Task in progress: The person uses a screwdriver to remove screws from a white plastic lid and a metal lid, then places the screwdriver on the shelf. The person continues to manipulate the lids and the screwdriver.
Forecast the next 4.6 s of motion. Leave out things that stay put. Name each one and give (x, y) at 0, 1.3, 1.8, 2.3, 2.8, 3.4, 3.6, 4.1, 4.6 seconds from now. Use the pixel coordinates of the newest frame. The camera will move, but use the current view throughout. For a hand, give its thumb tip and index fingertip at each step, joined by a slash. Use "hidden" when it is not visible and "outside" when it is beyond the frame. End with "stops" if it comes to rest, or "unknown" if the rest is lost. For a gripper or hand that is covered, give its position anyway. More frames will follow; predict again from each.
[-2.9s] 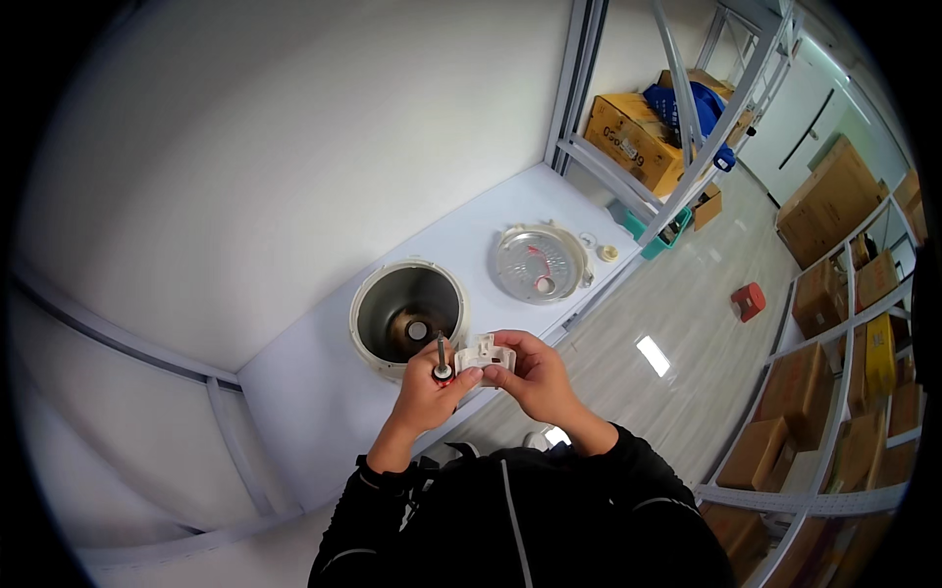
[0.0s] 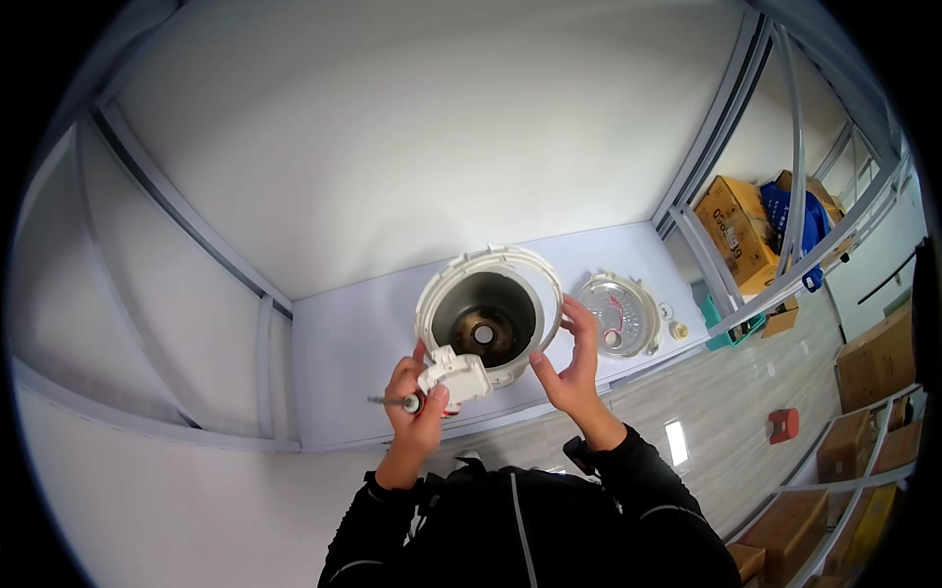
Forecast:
red and white handled screwdriver: (411, 403) (464, 372) (485, 379) (486, 379) (493, 368) stops
white plastic hinge cover: (455, 378) (509, 372) (514, 382) (515, 386) (513, 390) (511, 376) (512, 376) stops
left hand: (440, 382)/(438, 382) (496, 374)/(479, 384) (504, 385)/(508, 363) (505, 390)/(511, 358) (502, 394)/(502, 349) (502, 385)/(501, 355) stops
right hand: (531, 353)/(563, 302) (522, 395)/(514, 353) (515, 416)/(520, 368) (503, 417)/(534, 366) (488, 404)/(529, 371) (485, 392)/(523, 365) (486, 393)/(526, 362) (494, 390)/(526, 362) (512, 385)/(530, 364)

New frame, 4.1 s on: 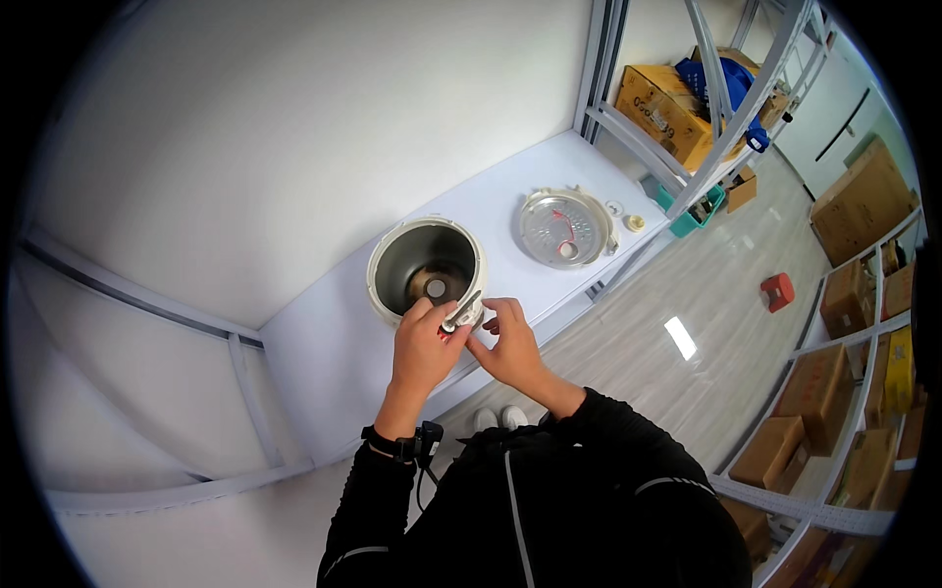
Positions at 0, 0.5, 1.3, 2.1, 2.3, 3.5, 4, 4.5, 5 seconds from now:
red and white handled screwdriver: (453, 319) (454, 319) (452, 348) (495, 282) (491, 287) (500, 309) (498, 310) (502, 308) (543, 340)
left hand: (465, 328)/(454, 305) (465, 328)/(452, 302) (439, 294)/(453, 291) (423, 305)/(432, 283) (435, 300)/(430, 287) (436, 297)/(429, 291) (431, 298)/(430, 290) (442, 300)/(436, 294) (478, 333)/(472, 325)
right hand: (465, 339)/(484, 300) (479, 327)/(488, 301) (459, 371)/(460, 334) (514, 319)/(503, 287) (514, 320)/(504, 291) (530, 332)/(515, 306) (528, 331)/(517, 306) (534, 327)/(517, 300) (579, 355)/(564, 326)

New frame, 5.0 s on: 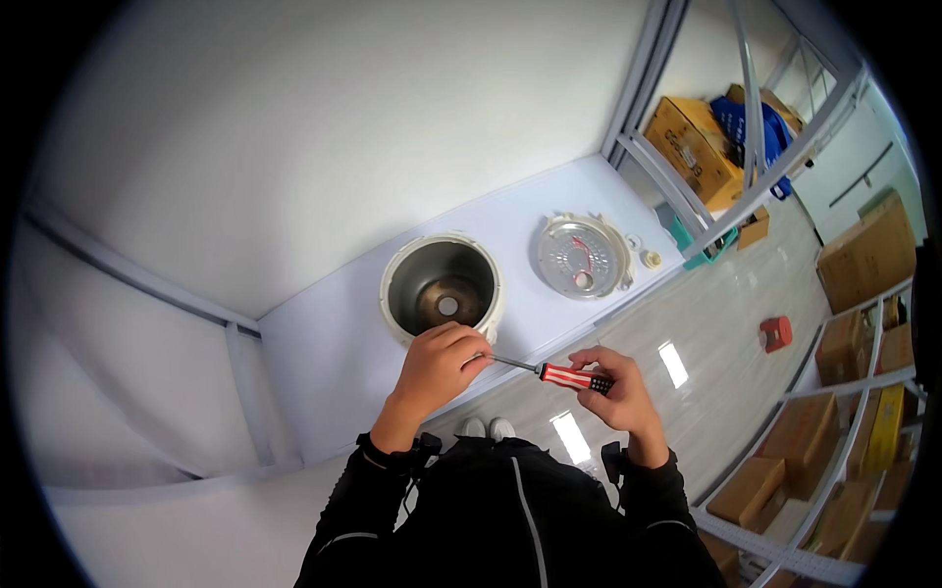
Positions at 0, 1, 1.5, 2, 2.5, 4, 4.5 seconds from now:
red and white handled screwdriver: (553, 373) (540, 416) (527, 404) (527, 401) (524, 399) (516, 403) (513, 404)
left hand: (489, 359)/(484, 351) (494, 359)/(504, 360) (487, 349)/(498, 358) (486, 349)/(497, 352) (485, 349)/(496, 346) (499, 358)/(500, 367) (497, 360)/(500, 369)
right hand: (586, 393)/(576, 362) (550, 444)/(554, 425) (536, 431)/(542, 410) (535, 425)/(541, 405) (530, 425)/(537, 405) (528, 424)/(543, 400) (523, 423)/(533, 403)

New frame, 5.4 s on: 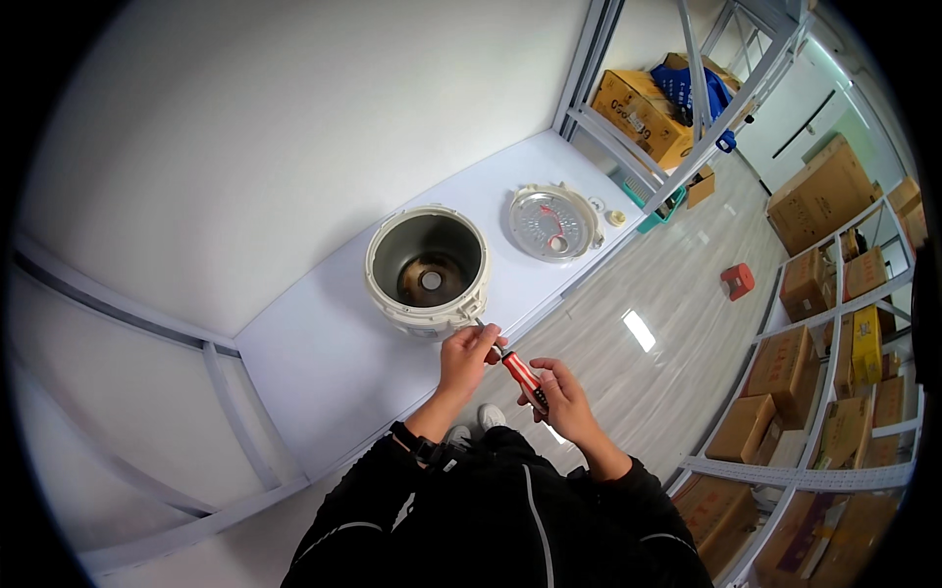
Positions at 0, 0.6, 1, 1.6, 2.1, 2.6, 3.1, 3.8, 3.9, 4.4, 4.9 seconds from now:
red and white handled screwdriver: (515, 366) (514, 366) (515, 365) (514, 363) (511, 363) (510, 366) (544, 349) (528, 292) (523, 282) (490, 282) (481, 281)
left hand: (493, 326)/(496, 339) (490, 325)/(495, 337) (489, 327)/(495, 336) (488, 328)/(495, 336) (489, 328)/(491, 337) (487, 329)/(488, 332) (494, 342)/(491, 338) (475, 299)/(465, 280) (474, 306)/(466, 287) (481, 325)/(480, 315) (509, 309)/(514, 305)
right hand: (537, 375)/(530, 368) (537, 371)/(520, 372) (517, 395)/(530, 365) (524, 385)/(529, 363) (518, 388)/(523, 369) (514, 394)/(523, 365) (547, 376)/(556, 348) (538, 315)/(539, 289) (531, 306)/(531, 280) (501, 304)/(494, 277) (493, 307)/(489, 274)

